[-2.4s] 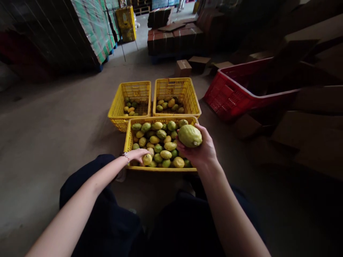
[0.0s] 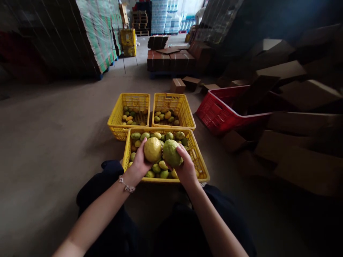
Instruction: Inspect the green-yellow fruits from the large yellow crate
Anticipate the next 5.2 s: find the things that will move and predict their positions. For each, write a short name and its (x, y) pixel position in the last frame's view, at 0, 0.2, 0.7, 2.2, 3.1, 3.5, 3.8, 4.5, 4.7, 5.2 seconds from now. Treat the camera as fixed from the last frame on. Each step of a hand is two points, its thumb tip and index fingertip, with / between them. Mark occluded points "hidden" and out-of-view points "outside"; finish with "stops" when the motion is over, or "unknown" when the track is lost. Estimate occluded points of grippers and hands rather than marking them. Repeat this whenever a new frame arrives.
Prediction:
large green citron: (170, 152) (172, 153) (170, 153) (157, 147) (148, 154) (149, 156) (147, 153) stops
large yellow citron: (153, 150) (150, 150) (145, 147) (153, 164) (165, 160) (165, 162) (164, 159) (168, 154) (167, 155) (166, 156)
left hand: (148, 136)/(153, 138) (145, 136)/(150, 139) (141, 139)/(149, 136) (149, 142)/(157, 144) (145, 141)/(155, 148) (144, 143)/(155, 150) (143, 139)/(153, 145) (147, 142)/(153, 143) (147, 143)/(153, 143) (145, 143)/(150, 143)

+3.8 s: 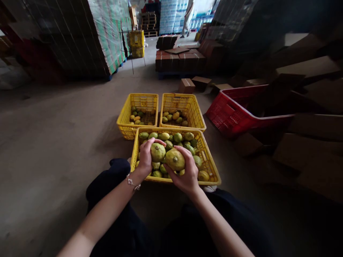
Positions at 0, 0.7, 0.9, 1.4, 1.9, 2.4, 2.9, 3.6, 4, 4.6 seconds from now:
large yellow citron: (175, 159) (178, 155) (177, 156) (176, 156) (177, 157) (180, 157) (181, 158) stops
left hand: (154, 138)/(163, 145) (156, 142)/(163, 142) (156, 142)/(162, 143) (155, 143)/(159, 143) (158, 141)/(162, 142) (155, 143)/(161, 142) (154, 137)/(159, 138) (148, 143)/(155, 140) (146, 142)/(151, 140) (146, 141)/(150, 139)
right hand: (167, 163)/(176, 148) (174, 147)/(179, 146) (173, 148)/(179, 150) (174, 149)/(178, 151) (172, 150)/(176, 149) (183, 147)/(179, 147) (185, 147)/(181, 147) (187, 152)/(185, 150) stops

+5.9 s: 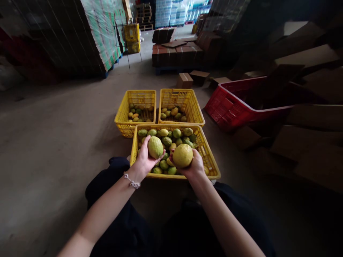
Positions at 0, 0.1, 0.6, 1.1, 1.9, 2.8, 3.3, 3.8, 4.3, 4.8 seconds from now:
large green citron: (155, 147) (156, 146) (156, 149) (162, 155) (165, 161) (166, 161) (166, 160) (165, 156) (159, 148) (161, 148)
large yellow citron: (183, 156) (181, 154) (185, 157) (187, 161) (186, 167) (185, 166) (185, 166) (182, 162) (175, 152) (177, 153)
left hand: (150, 135)/(155, 138) (153, 134)/(157, 138) (154, 132)/(161, 138) (162, 141)/(170, 148) (157, 148)/(174, 155) (163, 153)/(172, 154) (163, 152)/(175, 154) (161, 144)/(171, 147) (156, 138)/(161, 136) (157, 139)/(161, 141)
right hand: (187, 149)/(180, 145) (187, 147)/(180, 145) (189, 143)/(180, 146) (194, 149)/(182, 151) (198, 159)/(181, 155) (197, 158)/(179, 155) (197, 156)/(179, 155) (191, 151)/(177, 151) (177, 146)/(175, 141) (177, 145)/(173, 147)

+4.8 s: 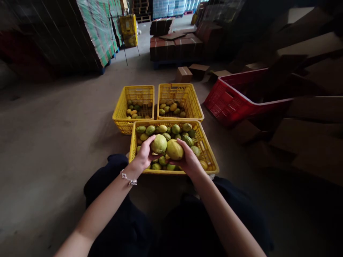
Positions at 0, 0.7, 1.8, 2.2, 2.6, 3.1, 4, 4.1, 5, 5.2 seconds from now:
large green citron: (159, 144) (160, 144) (164, 141) (163, 141) (156, 146) (156, 151) (152, 143) stops
large yellow citron: (175, 149) (176, 150) (182, 145) (181, 146) (175, 148) (177, 153) (181, 148) (182, 149) (175, 147) (178, 149)
left hand: (155, 136)/(159, 137) (155, 135)/(159, 137) (161, 134)/(164, 136) (158, 131)/(165, 133) (153, 129)/(162, 134) (153, 134)/(162, 144) (147, 133)/(155, 133) (146, 135)/(151, 134) (146, 136)/(156, 135) (148, 138)/(155, 135)
right hand: (175, 141)/(171, 143) (177, 139)/(172, 143) (179, 146)/(177, 144) (185, 136)/(176, 141) (176, 143)/(175, 136) (165, 163)/(172, 143) (187, 137)/(181, 137) (186, 139)/(180, 137) (177, 139)/(174, 138) (181, 139)/(178, 140)

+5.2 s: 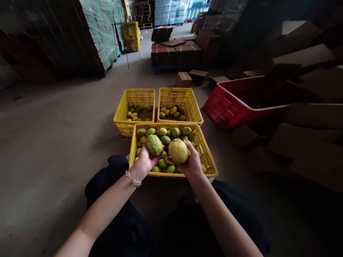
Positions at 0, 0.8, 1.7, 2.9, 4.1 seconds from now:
large yellow citron: (178, 151) (181, 155) (182, 153) (188, 149) (182, 152)
left hand: (148, 140)/(156, 137) (152, 140)/(158, 136) (151, 136)/(156, 137) (150, 132)/(159, 127) (156, 136)/(160, 130)
right hand: (181, 141)/(178, 142) (182, 145)/(178, 145) (187, 144)/(183, 144) (193, 139)/(183, 136) (187, 141)/(185, 138)

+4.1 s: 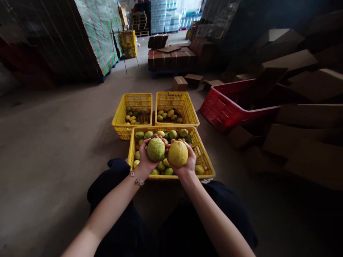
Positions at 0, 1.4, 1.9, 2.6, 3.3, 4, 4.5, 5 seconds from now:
large green citron: (156, 149) hidden (190, 157) stops
large yellow citron: (178, 153) (185, 153) (162, 167) (181, 170) stops
bumpy green-yellow citron: hidden (152, 161) (152, 161) (152, 161) (152, 161) (152, 158) (146, 142) (135, 143)
left hand: (152, 139)/(156, 133) (136, 145)/(136, 145) unknown
right hand: (182, 143)/(180, 140) (189, 145)/(186, 141) (162, 159)/(159, 162) (179, 127)/(176, 127) (171, 162)/(171, 158) (173, 160)/(173, 156) (175, 159)/(175, 156) (175, 163)/(174, 160)

